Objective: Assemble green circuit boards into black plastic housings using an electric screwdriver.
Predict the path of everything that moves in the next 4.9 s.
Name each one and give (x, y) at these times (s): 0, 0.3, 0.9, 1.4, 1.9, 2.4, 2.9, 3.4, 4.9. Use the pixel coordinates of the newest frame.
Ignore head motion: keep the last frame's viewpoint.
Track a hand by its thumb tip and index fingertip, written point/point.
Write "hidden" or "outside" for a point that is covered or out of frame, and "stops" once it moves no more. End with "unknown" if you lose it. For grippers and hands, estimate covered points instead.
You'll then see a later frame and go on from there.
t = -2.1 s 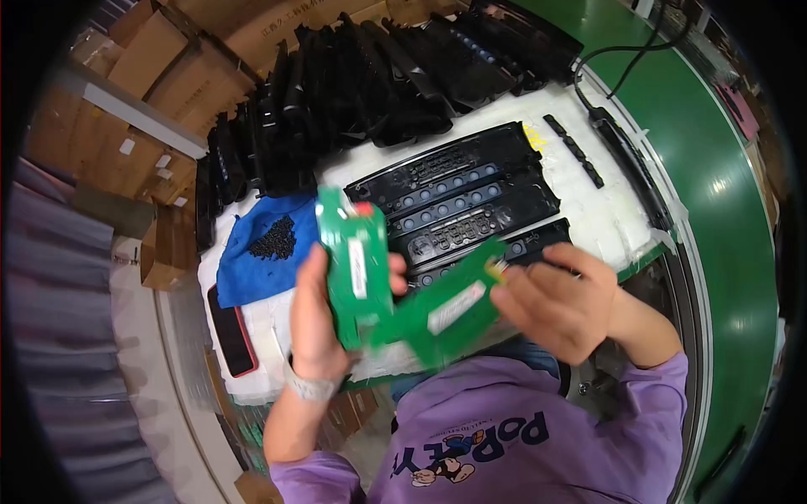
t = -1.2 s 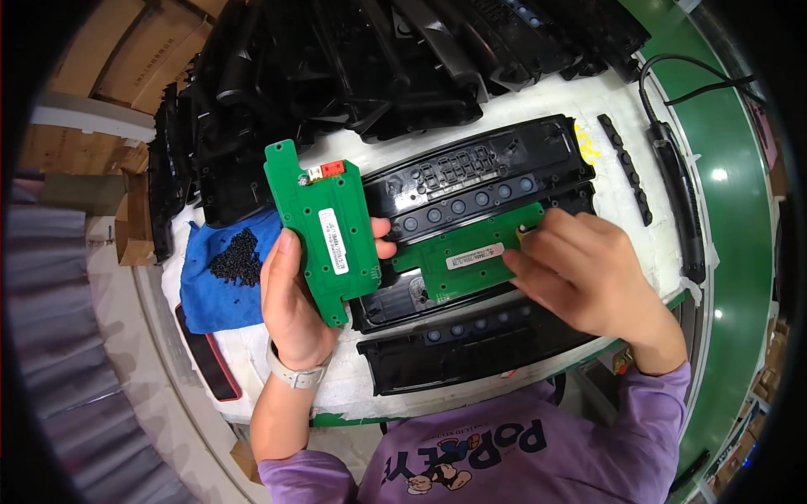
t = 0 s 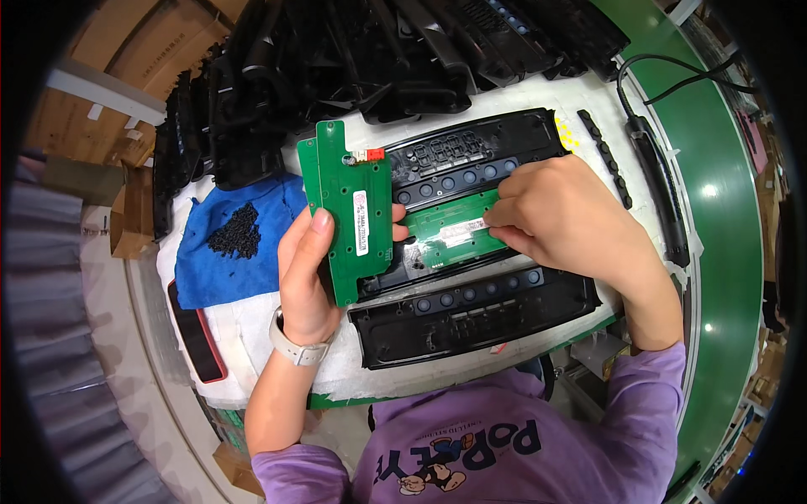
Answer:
green circuit board: (356, 217) (356, 220) (395, 181) (446, 173) (443, 173) (444, 176) (456, 172) stops
green circuit board: (311, 176) (307, 183) (330, 238) (328, 232) (330, 232) (342, 231) (401, 299) (479, 314) (472, 313)
left hand: (320, 206)/(368, 187) (322, 213)/(368, 192) (298, 223)/(335, 199) (294, 208)/(333, 191) (302, 211)/(333, 199) (315, 210)/(344, 201) (385, 265)/(424, 259) (416, 276)/(418, 257) (212, 233)/(213, 227)
right hand: (516, 231)/(515, 220) (498, 229)/(485, 214) (431, 189)/(426, 182) (469, 150)/(455, 136) (472, 159)/(466, 127) (465, 166)/(474, 134) (452, 332)/(430, 326) (510, 336)/(496, 327) (617, 258)/(628, 232)

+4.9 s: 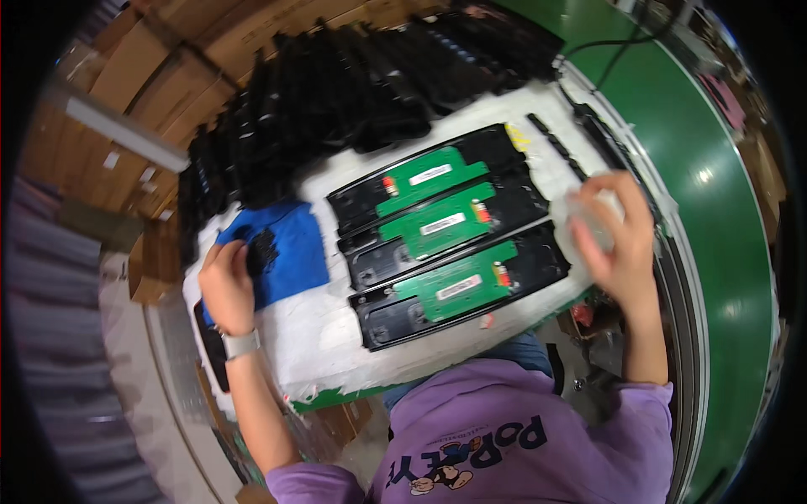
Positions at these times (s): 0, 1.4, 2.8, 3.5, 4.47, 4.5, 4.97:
black electric screwdriver: (618, 157) (474, 43) (407, 59) (414, 101) (456, 67) (459, 68) (457, 73)
left hand: (239, 250)/(241, 244) (368, 219)/(384, 215) (340, 209)/(348, 206) (340, 207)/(349, 204) (378, 228)/(385, 219) stops
right hand: (581, 223)/(581, 196) outside (347, 82)/(367, 99) (364, 190)/(357, 158) outside/(392, 25) outside/(393, 25) outside/(411, 17)

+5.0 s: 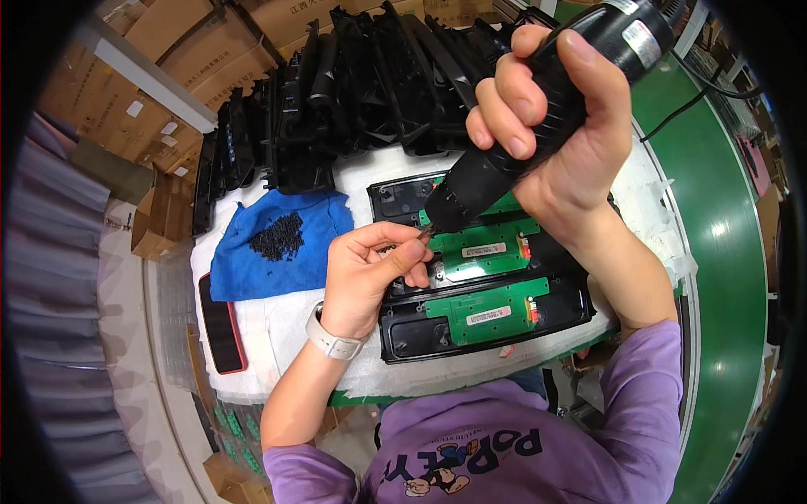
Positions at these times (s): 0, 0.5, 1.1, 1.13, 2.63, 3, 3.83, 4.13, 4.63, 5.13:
black electric screwdriver: (549, 113) (534, 123) (514, 91) (512, 91) (551, 121) (543, 124) (518, 92) (505, 98) (488, 107) (577, 113)
pinch of small black screws: (420, 238) (412, 247) hidden hidden (435, 243) (437, 252) hidden hidden hidden (425, 240)
left hand: (416, 243)/(421, 235) (432, 258)/(427, 240) (407, 232)/(410, 225) (406, 233)/(409, 224) (435, 256)/(442, 242) (436, 261)/(438, 251) (381, 217)/(384, 204) (377, 210)/(380, 199) (377, 206)/(384, 196) (421, 247)/(420, 232)
right hand: (582, 38)/(523, 43) (565, 37)/(518, 47) (476, 64)/(470, 80) (473, 65)/(471, 85) (601, 57)/(499, 51) (570, 70)/(477, 73) (470, 88)/(465, 103) (448, 115)/(450, 110) (415, 163)/(434, 149) (634, 47)/(533, 45)

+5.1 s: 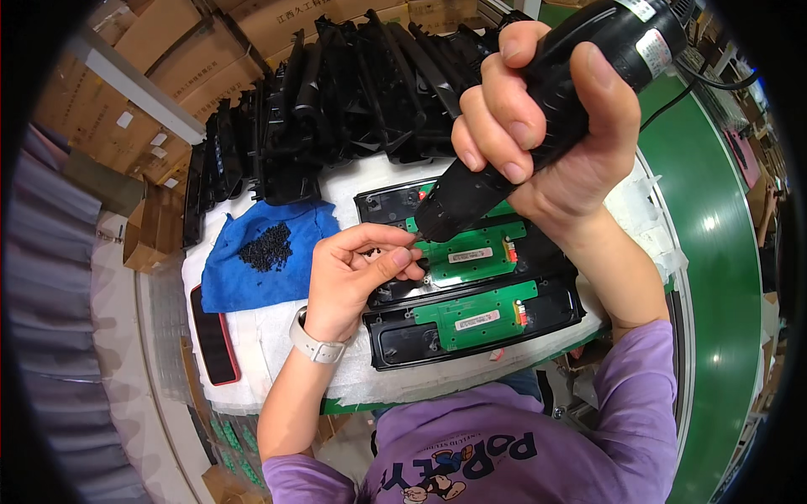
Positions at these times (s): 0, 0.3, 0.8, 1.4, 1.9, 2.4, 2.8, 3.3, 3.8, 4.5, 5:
black electric screwdriver: (555, 113) (534, 116) (604, 137) (581, 158) (634, 165) (612, 188) (603, 176) (575, 114) (543, 114) (633, 204) (626, 211)
pinch of small black screws: (411, 247) (415, 255) hidden hidden hidden (446, 272) (453, 285) hidden hidden (421, 270) (421, 273)
left hand: (407, 254)/(406, 238) (412, 262)/(408, 246) (348, 216)/(364, 204) (338, 202)/(352, 201) (400, 236)/(402, 240) (441, 273)/(443, 270) (451, 288)/(452, 288) (382, 232)/(399, 224) (390, 232)/(408, 247) (423, 262)/(428, 262) (423, 266)/(429, 265)
right hand: (611, 44)/(509, 48) (559, 41)/(485, 59) (574, 152)/(543, 116) (500, 196)/(515, 169) (695, 173)/(617, 121) (707, 161)/(628, 121) (674, 121)/(597, 101) (543, 100)/(526, 93) (485, 133)/(496, 134) (730, 202)/(651, 136) (731, 208)/(656, 139)

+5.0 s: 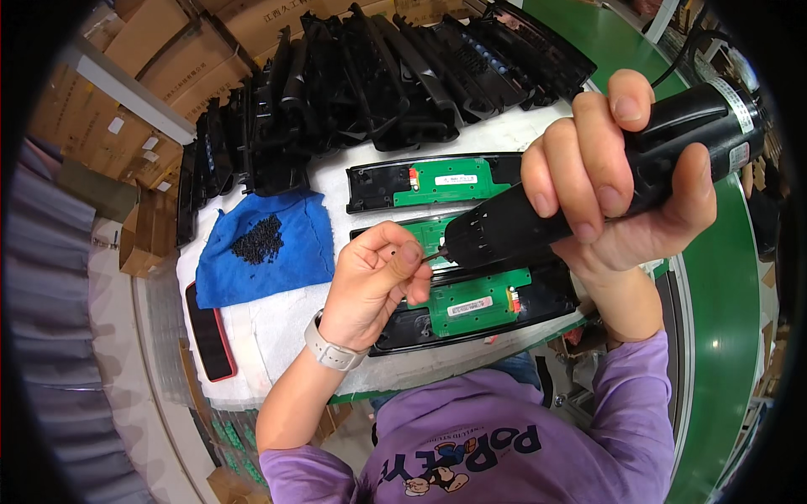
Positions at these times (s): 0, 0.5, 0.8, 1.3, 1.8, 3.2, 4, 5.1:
black electric screwdriver: (605, 174) (616, 188) (624, 209) (588, 85) (517, 46) (596, 81) (586, 89) (523, 73)
pinch of small black screws: (409, 256) (411, 257) (413, 260) hidden hidden (424, 204) (424, 203) hidden
left hand: (411, 248)/(417, 248) (414, 249)/(420, 249) (416, 250)/(422, 255) (368, 195)/(386, 204) (381, 176)/(380, 176) (415, 194)/(428, 186) (414, 200)/(422, 193) (323, 161)/(337, 174)
right hand: (716, 166)/(629, 99) (720, 202)/(630, 127) (718, 259)/(633, 169) (612, 29)/(548, 24) (471, 40)/(482, 69) (602, 24)/(567, 58) (629, 40)/(589, 42) (474, 84)/(463, 72)

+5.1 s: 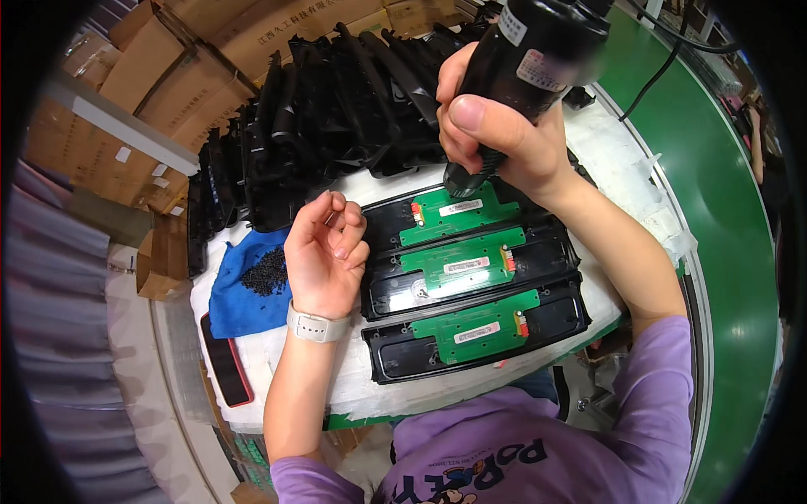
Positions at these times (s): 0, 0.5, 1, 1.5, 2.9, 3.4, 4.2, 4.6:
black electric screwdriver: (511, 88) (500, 93) (444, 91) (453, 105) (537, 103) (534, 102) (468, 76) (418, 83)
left hand: (319, 194)/(333, 207) (333, 197)/(348, 209) (335, 197)/(347, 207) (322, 197)/(348, 204) (425, 247)/(429, 235) (408, 232)/(419, 223) (405, 223)/(402, 214) (401, 235)/(394, 232)
right hand: (455, 109)/(446, 94) (443, 111)/(440, 99) (384, 142)/(409, 134) (441, 139)/(373, 108) outside (660, 68)/(515, 44) (447, 42)/(421, 54) (360, 96)/(379, 112)

